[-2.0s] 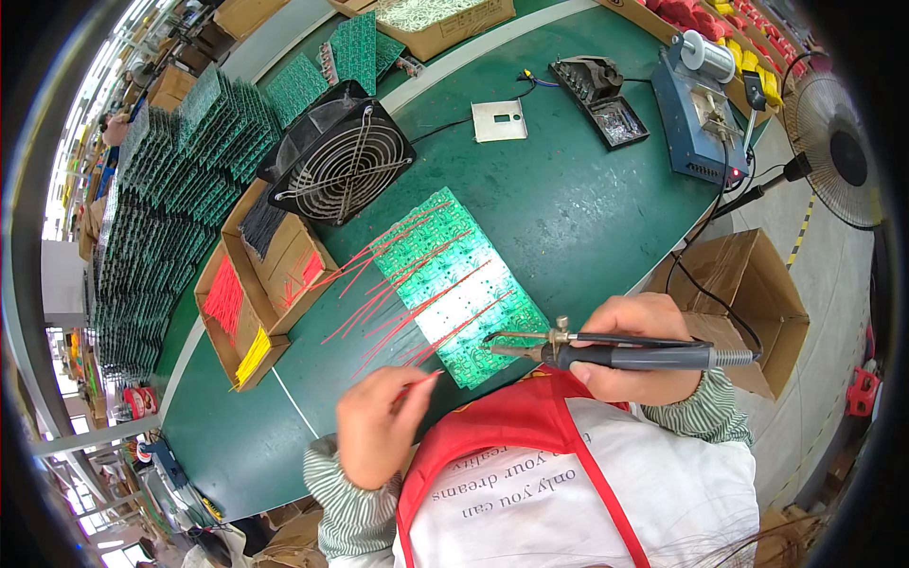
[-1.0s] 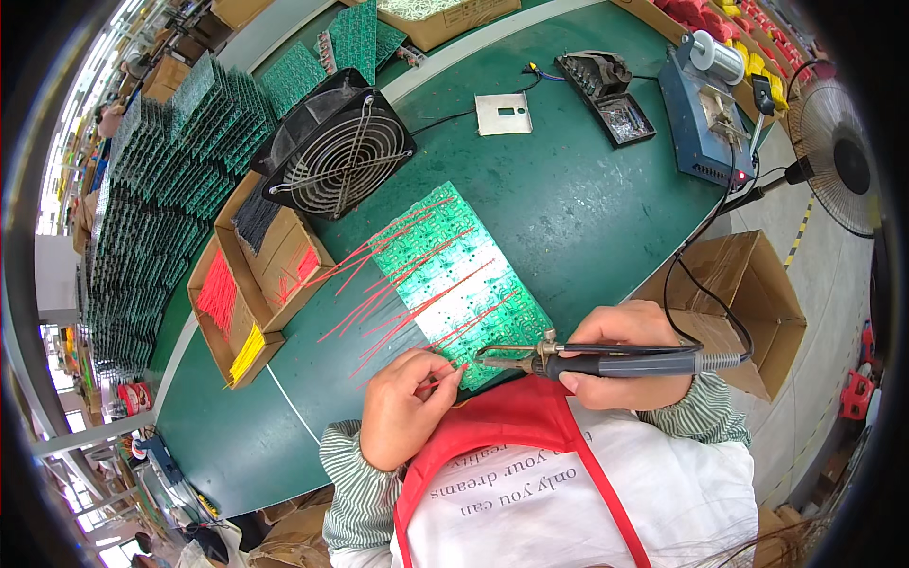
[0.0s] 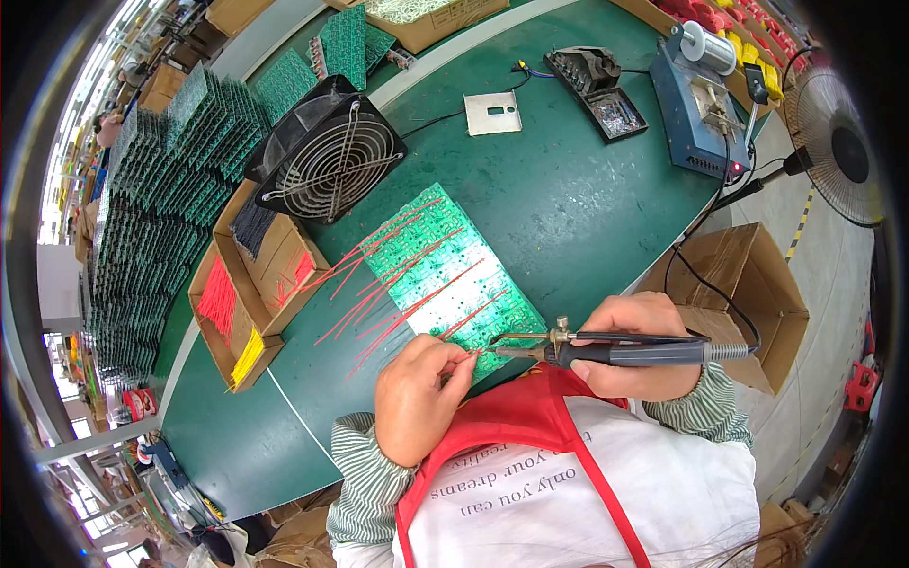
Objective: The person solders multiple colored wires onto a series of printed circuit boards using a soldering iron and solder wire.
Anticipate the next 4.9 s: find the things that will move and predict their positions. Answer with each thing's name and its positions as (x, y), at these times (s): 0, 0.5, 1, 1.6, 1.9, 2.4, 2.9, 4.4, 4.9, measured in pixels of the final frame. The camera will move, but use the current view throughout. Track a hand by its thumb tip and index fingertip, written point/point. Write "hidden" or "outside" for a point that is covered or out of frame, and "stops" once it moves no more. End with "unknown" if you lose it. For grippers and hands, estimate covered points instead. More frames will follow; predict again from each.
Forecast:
soldering iron with solder feeder: (622, 354) (638, 351) (651, 344) (648, 344) (663, 342) (673, 335) (666, 331) (610, 249) (612, 256)
small bunch of red wires: (457, 365) (358, 345) (478, 353) (479, 350) (475, 349) (499, 336) (500, 334) hidden hidden
left hand: (470, 362)/(460, 359) (387, 350)/(380, 348) (490, 351)/(480, 346) (492, 349)/(481, 347) (471, 347)/(465, 346) (507, 336)/(499, 333) (513, 335)/(502, 332) (252, 335)/(248, 321) (252, 339)/(246, 335)
right hand: (580, 367)/(592, 347) (595, 365)/(605, 343) (611, 353)/(619, 334) (608, 356)/(614, 335) (623, 351)/(630, 329) (634, 344)/(644, 321) (630, 343)/(639, 320) (572, 255)/(585, 239) (571, 264)/(586, 245)

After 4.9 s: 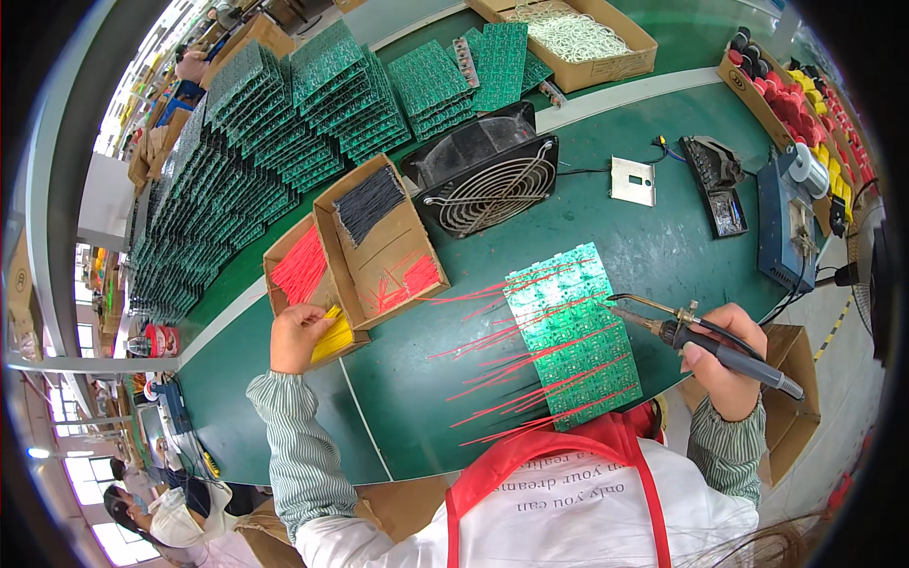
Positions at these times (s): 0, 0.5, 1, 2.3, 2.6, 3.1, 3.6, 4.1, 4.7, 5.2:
soldering iron with solder feeder: (717, 349) (714, 358) (708, 359) (649, 316) (654, 315) (665, 313) (684, 312) (675, 306) (696, 309) (693, 303)
small bunch of yellow wires: (328, 318) (318, 301) (413, 306) (491, 288) (491, 288) (491, 287) (477, 270) (519, 278) (485, 247) (542, 272)
left hand: (329, 323)/(323, 317) (316, 308)/(311, 301) (409, 325)/(408, 311) (508, 298)/(500, 291) (508, 298)/(500, 292) (509, 299)/(499, 292) (480, 273)/(469, 265) (532, 287)/(519, 282) (487, 256)/(478, 245) (551, 280)/(543, 271)
right hand: (688, 348)/(700, 335) (685, 354)/(696, 342) (675, 356)/(681, 337) (610, 316)/(622, 303) (614, 315)/(625, 301) (626, 313)/(635, 298) (644, 312)/(653, 300) (635, 306)/(644, 293) (658, 306)/(666, 295) (657, 301)/(664, 291)

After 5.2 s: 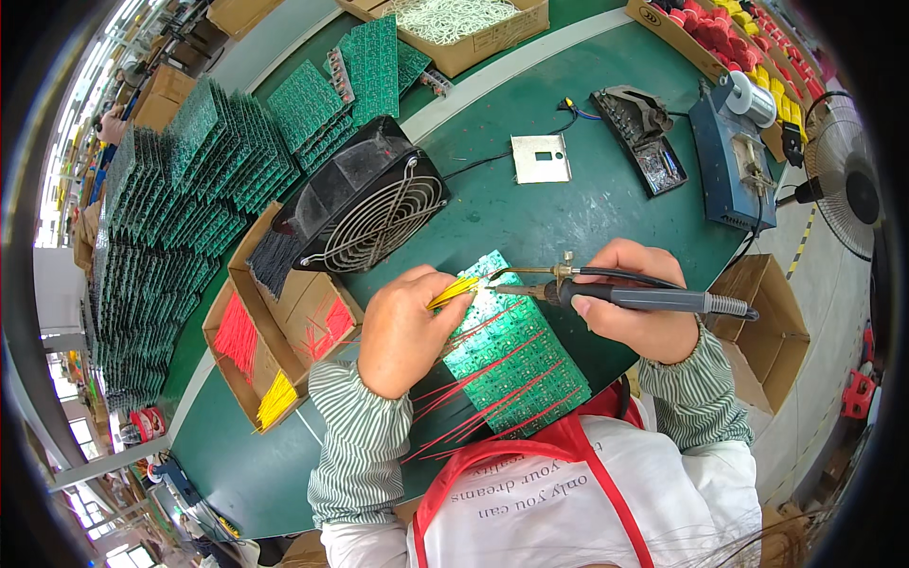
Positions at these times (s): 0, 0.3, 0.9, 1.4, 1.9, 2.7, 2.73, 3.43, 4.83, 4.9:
soldering iron with solder feeder: (625, 297) (633, 295) (643, 291) (650, 287) (664, 301) (658, 329) (656, 330) (613, 371) (619, 346) (619, 346)
small bunch of yellow wires: (450, 293) (450, 293) (475, 276) (476, 275) (366, 266) (403, 310) (399, 309) (431, 361) (448, 345) (450, 345)
left hand: (463, 299)/(452, 291) (460, 300)/(450, 291) (484, 283)/(473, 275) (486, 282)/(475, 273) (373, 283)/(369, 272) (407, 330)/(399, 320) (400, 324)/(394, 314) (437, 367)/(427, 361) (457, 352)/(447, 344) (458, 352)/(447, 344)

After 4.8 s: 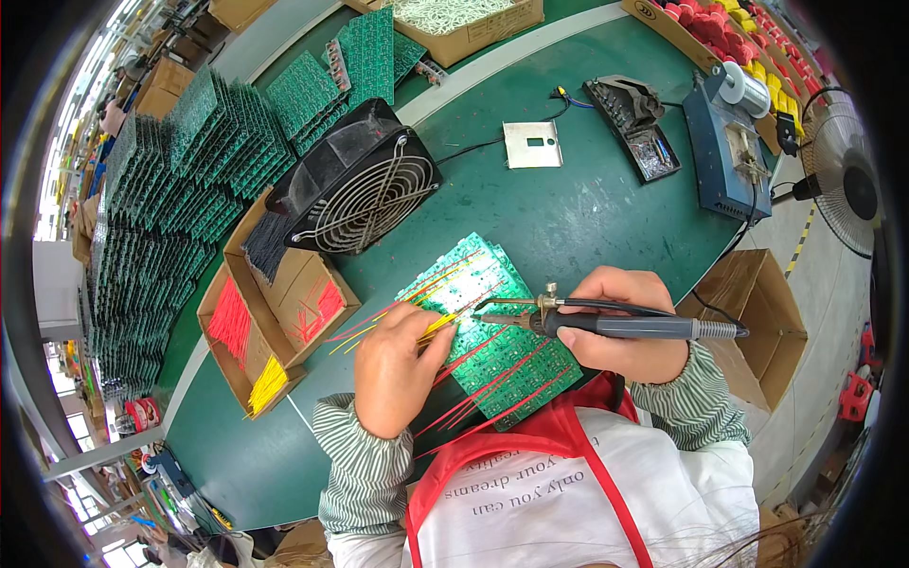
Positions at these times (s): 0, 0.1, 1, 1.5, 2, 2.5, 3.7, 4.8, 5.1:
soldering iron with solder feeder: (611, 325) (610, 325) (636, 315) (630, 311) (645, 308) (656, 302) (612, 370) (629, 358) (626, 355)
small bunch of yellow wires: (439, 325) (441, 325) (454, 317) (468, 309) (458, 308) (481, 291) (439, 373) (452, 367) (458, 358)
left hand: (448, 332)/(438, 324) (449, 332)/(438, 323) (458, 323)/(449, 313) (475, 315)/(468, 311) (455, 312)/(445, 306) (491, 302)/(478, 295) (450, 377)/(440, 371) (454, 369)/(444, 365) (472, 358)/(459, 354)
right hand: (567, 335)/(576, 317) (566, 334)/(575, 316) (591, 322)/(600, 304) (587, 320)/(597, 300) (602, 315)/(611, 295) (613, 307)/(622, 288) (575, 383)/(582, 363) (586, 370)/(595, 348) (587, 365)/(595, 347)

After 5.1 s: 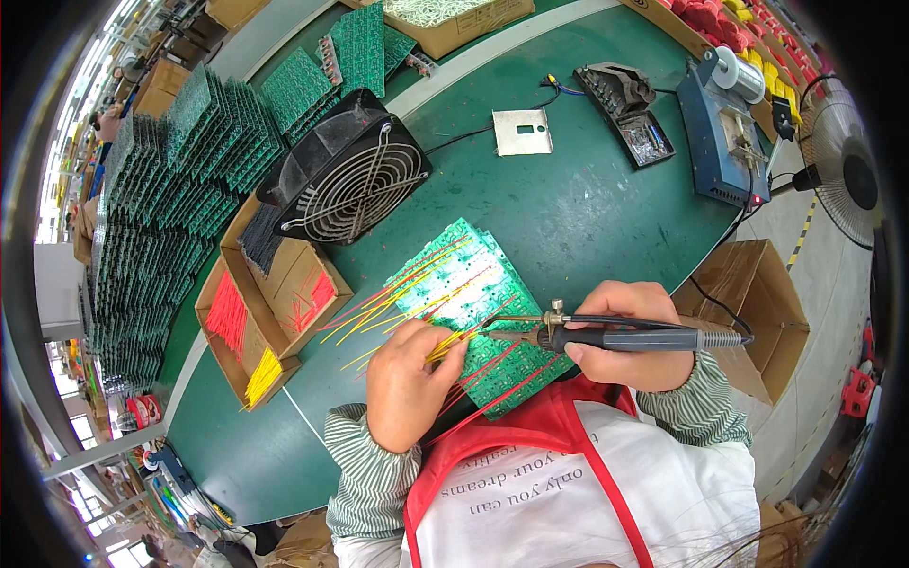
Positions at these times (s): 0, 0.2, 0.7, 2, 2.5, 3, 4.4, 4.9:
soldering iron with solder feeder: (616, 339) (620, 338) (645, 330) (666, 315) (670, 315) (649, 379) (642, 376) (638, 369)
small bunch of yellow wires: (446, 346) (446, 347) (456, 335) (490, 310) (491, 309) (452, 396) (462, 382) (470, 378)
left hand: (460, 347)/(447, 343) (459, 347)/(446, 344) (453, 339)/(443, 333) (499, 314)/(489, 309) (498, 314)/(489, 308) (458, 395)/(449, 388) (471, 378)/(464, 373) (482, 373)/(474, 372)
right hand: (575, 351)/(584, 332) (576, 351)/(586, 329) (600, 338)/(610, 320) (627, 321)/(634, 303) (630, 321)/(639, 302) (610, 389)/(619, 366) (603, 388)/(614, 367) (598, 382)/(607, 363)

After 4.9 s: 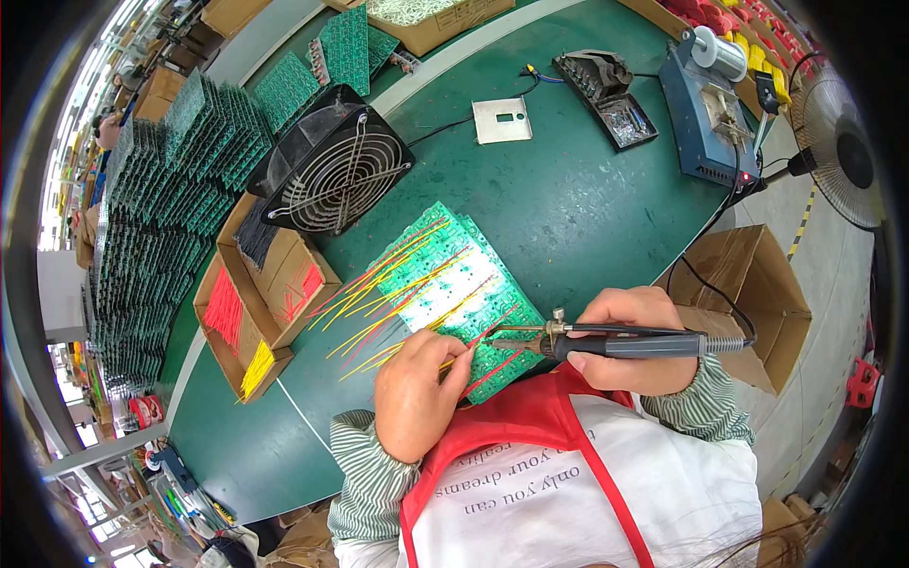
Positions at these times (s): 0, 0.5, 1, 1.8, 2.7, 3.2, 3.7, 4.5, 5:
soldering iron with solder feeder: (618, 345) (633, 346) (643, 334) (656, 321) (524, 325) (510, 323) (500, 320) (635, 322) (659, 317)
small bunch of yellow wires: (452, 361) (312, 358) (473, 338) (442, 358) hidden hidden hidden hidden hidden
small bunch of yellow wires: hidden hidden hidden hidden (263, 340) (252, 337) (234, 328) (330, 337) (475, 305)
left hand: (464, 356)/(455, 355) (342, 358)/(335, 351) (480, 339)/(472, 335) (429, 365)/(424, 358) (264, 346)/(257, 344) (253, 342)/(247, 340) (234, 337)/(231, 330) (332, 356)/(326, 348) (484, 312)/(470, 306)
right hand: (576, 359)/(586, 340) (593, 356)/(602, 338) (603, 344)/(611, 323) (612, 326)/(620, 305) (507, 342)/(512, 307) (485, 340)/(490, 304) (479, 339)/(481, 300) (592, 328)/(600, 294) (614, 323)/(624, 301)

